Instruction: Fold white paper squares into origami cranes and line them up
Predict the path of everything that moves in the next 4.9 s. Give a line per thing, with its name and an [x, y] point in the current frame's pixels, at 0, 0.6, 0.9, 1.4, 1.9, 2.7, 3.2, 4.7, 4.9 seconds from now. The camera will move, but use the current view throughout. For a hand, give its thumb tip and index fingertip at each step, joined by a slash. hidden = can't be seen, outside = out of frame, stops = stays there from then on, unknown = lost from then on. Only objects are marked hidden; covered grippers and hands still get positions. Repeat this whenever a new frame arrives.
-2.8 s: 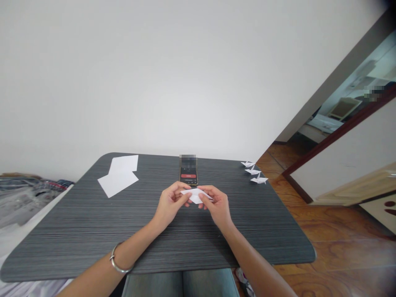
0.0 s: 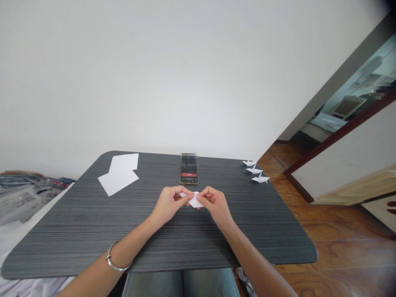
left hand: [194, 197]/[194, 197] [190, 193]/[188, 191] [188, 192]/[189, 190] [188, 190]/[189, 190] [188, 190]/[188, 189] [191, 196]/[192, 192] [188, 194]/[189, 192] [191, 194]/[190, 195] [191, 191]/[191, 191]

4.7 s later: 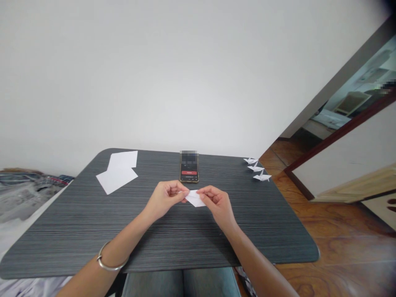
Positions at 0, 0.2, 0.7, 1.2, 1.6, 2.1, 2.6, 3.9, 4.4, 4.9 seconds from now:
partly folded white origami paper: [195, 197] [195, 196] [196, 195] [197, 201] [198, 204] [198, 206] [200, 211] [199, 211] [198, 207] [193, 203]
left hand: [191, 193]/[189, 195] [190, 190]/[191, 190] [188, 192]/[186, 189] [190, 196]/[189, 192] [190, 196]/[189, 196] [191, 197]/[191, 199] [193, 201]/[192, 202] [194, 199]/[191, 203] [193, 194]/[189, 200] [192, 194]/[187, 201]
right hand: [199, 195]/[196, 195] [200, 195]/[198, 194] [202, 194]/[201, 188] [196, 198]/[195, 200] [194, 199]/[194, 202] stops

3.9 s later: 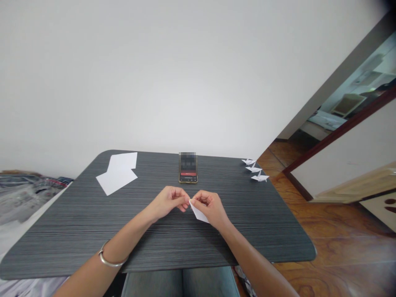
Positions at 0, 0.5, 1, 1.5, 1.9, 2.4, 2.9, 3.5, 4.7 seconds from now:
partly folded white origami paper: [198, 210] [196, 207] [192, 203] [191, 202] [190, 202] [190, 202] [191, 198] [193, 187] [198, 189]
left hand: [193, 199]/[190, 203] [191, 194]/[188, 200] [191, 194]/[186, 201] [189, 192]/[185, 199] [192, 194]/[187, 200] [193, 198]/[186, 203] [184, 182]/[190, 196] [186, 191]/[187, 190] [190, 197]/[191, 197]
right hand: [190, 201]/[193, 206] [192, 199]/[194, 204] [192, 200]/[194, 204] [194, 201]/[197, 207] [192, 200]/[196, 207] [192, 200]/[197, 208] [196, 196]/[197, 202] [204, 190]/[202, 182] [197, 197]/[199, 196]

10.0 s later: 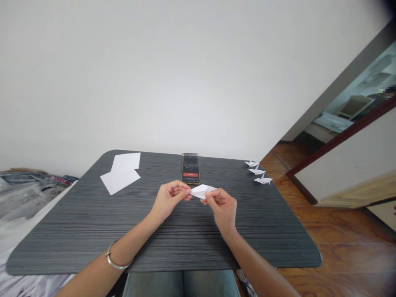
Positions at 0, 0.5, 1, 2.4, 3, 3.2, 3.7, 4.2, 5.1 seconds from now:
partly folded white origami paper: [201, 191] [201, 191] [199, 192] [197, 197] stops
left hand: [192, 191]/[190, 191] [192, 191]/[189, 188] [194, 193]/[192, 202] [193, 198]/[193, 195] [195, 200]/[195, 200] [197, 203]/[193, 201] [195, 200]/[195, 201] [196, 206]/[196, 199] [198, 202]/[196, 193]
right hand: [205, 193]/[207, 198] [204, 193]/[207, 197] [203, 194]/[205, 198] [200, 198]/[201, 200] stops

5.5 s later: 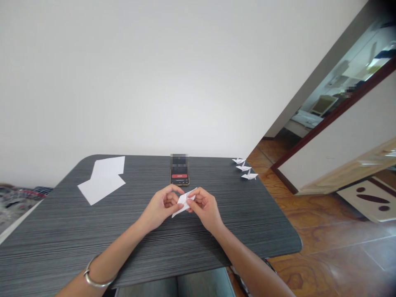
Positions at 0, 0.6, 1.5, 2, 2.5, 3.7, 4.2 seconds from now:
left hand: [185, 204]/[184, 195] [186, 204]/[177, 211] [187, 210]/[185, 209] [188, 215]/[187, 208] [187, 215]/[188, 204] [188, 204]/[186, 213] [186, 203]/[185, 214]
right hand: [186, 201]/[188, 200] [187, 201]/[194, 182] [187, 197]/[191, 204] [186, 198]/[185, 201] [187, 197]/[187, 201] [190, 195]/[193, 205] [187, 198]/[193, 206]

